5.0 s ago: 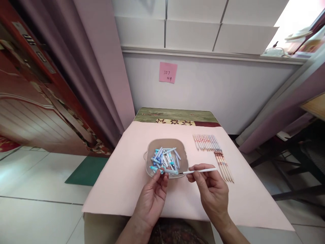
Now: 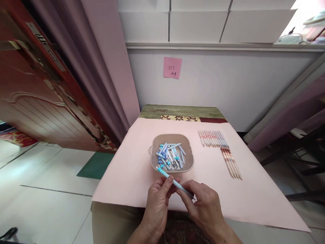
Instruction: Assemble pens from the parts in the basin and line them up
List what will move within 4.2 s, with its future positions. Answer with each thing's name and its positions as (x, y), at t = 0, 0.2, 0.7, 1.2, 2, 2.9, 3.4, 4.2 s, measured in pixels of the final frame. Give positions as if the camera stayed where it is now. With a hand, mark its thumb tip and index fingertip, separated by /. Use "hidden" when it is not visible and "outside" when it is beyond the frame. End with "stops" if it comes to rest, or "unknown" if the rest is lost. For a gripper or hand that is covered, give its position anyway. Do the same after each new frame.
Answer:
light blue pen with turquoise end: (174, 182) (175, 182) (180, 176) (186, 172) (169, 149) hidden hidden (145, 143)
pale blue pen grip section: (186, 192) (186, 191) (191, 186) (198, 181) hidden hidden hidden hidden
left hand: (173, 177)/(174, 178) (174, 177)/(176, 178) (173, 171)/(176, 170) (183, 168)/(183, 169) (168, 146)/(169, 148) unknown
right hand: (181, 191)/(181, 191) (182, 190)/(181, 191) (189, 185)/(188, 188) (196, 181)/(194, 181) (199, 161)/(198, 156) (186, 145)/(186, 146) (167, 148)/(161, 148) (178, 147)/(178, 145)

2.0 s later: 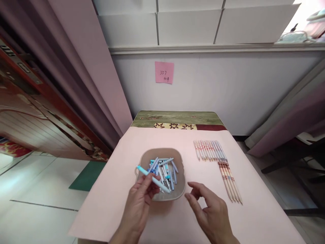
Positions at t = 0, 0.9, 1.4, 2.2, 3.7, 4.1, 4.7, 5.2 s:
light blue pen with turquoise end: (153, 179) hidden hidden (126, 171) (131, 173) (129, 170) (122, 171) (125, 174)
right hand: (189, 196)/(189, 186) (176, 169)/(177, 170) (157, 167)/(151, 167) (170, 167)/(170, 162) (166, 165)/(168, 166) (170, 168)/(169, 168) (165, 173)/(165, 174) (153, 181)/(154, 180)

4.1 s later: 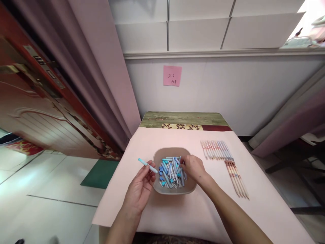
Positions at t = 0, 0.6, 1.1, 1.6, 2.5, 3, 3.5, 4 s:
light blue pen with turquoise end: (148, 165) (142, 166) (145, 169) (143, 173) (156, 173) (154, 168) (149, 171) (154, 174)
left hand: (150, 168)/(151, 162) (146, 169)/(146, 162) (147, 171)/(150, 165) (146, 175)/(147, 169) (161, 175)/(161, 172) (158, 170)/(159, 165) (151, 171)/(152, 168) (155, 175)/(158, 170)
right hand: (182, 165)/(181, 165) (178, 169)/(177, 170) (166, 176)/(167, 176) (182, 161)/(183, 164) (182, 165)/(182, 167) (194, 161)/(192, 163) (178, 166)/(176, 161) (173, 165)/(172, 167)

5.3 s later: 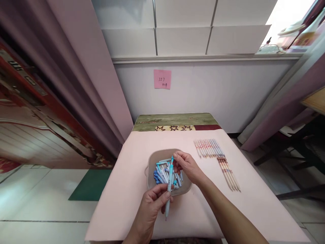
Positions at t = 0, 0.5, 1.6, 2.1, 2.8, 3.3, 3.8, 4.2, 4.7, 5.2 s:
light blue pen with turquoise end: (170, 186) (172, 189) (221, 169) (222, 169) (224, 176) stops
periwinkle pen barrel: hidden hidden hidden hidden hidden hidden (175, 177) (173, 183) (154, 189) (153, 191)
beige plastic basin of pen parts: (169, 172) (169, 172) (169, 172) (169, 172) (169, 172) (170, 174) (173, 194) stops
left hand: (171, 191)/(173, 187) (175, 195)/(175, 192) (146, 199)/(141, 191) (142, 196)/(138, 189) (142, 192)/(140, 188) (152, 193)/(149, 180) (152, 220)/(146, 205) (167, 196)/(168, 189) (157, 190)/(158, 187) (158, 193)/(155, 189)
right hand: (173, 154)/(174, 164) (178, 160)/(177, 167) (227, 181)/(226, 181) (228, 179)/(227, 180) (191, 169)/(190, 170) (174, 173)/(174, 172) (178, 181)/(178, 183) (175, 193)/(173, 186) (188, 174)/(186, 174) (171, 197)/(165, 194)

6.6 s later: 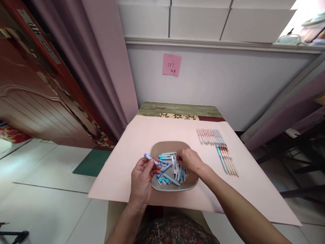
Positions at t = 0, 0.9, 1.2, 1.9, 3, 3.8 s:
periwinkle pen barrel: (151, 159) (147, 162) (145, 162) (145, 163) (160, 166) (140, 163)
left hand: (154, 159)/(153, 158) (150, 163)/(150, 160) (149, 162)/(149, 160) (148, 163)/(148, 160) (160, 167)/(161, 165) (140, 163)/(140, 163)
right hand: (181, 160)/(179, 161) (158, 175)/(159, 175) (171, 162)/(167, 163) (167, 171)/(167, 172) (171, 168)/(168, 166) (164, 160)/(163, 161)

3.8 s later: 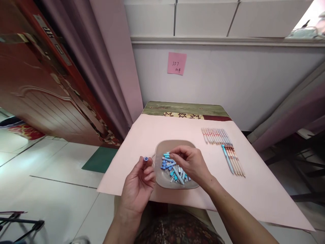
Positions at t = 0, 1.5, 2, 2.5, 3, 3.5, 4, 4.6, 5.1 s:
periwinkle pen barrel: (147, 159) (168, 165) (168, 161) (169, 161) stops
left hand: (147, 159)/(147, 160) (170, 166)/(171, 166) (170, 164)/(170, 160) (172, 163)/(173, 160) (174, 163)/(174, 160) (175, 163)/(175, 160) (174, 163)/(174, 160) (173, 162)/(172, 158) (174, 162)/(175, 158)
right hand: (170, 157)/(169, 158) (176, 171)/(180, 180) (181, 167)/(185, 175) (185, 168)/(187, 169) (188, 162)/(191, 176) (187, 161)/(190, 180) (187, 164)/(189, 177) (185, 168)/(184, 166) (185, 167)/(182, 166)

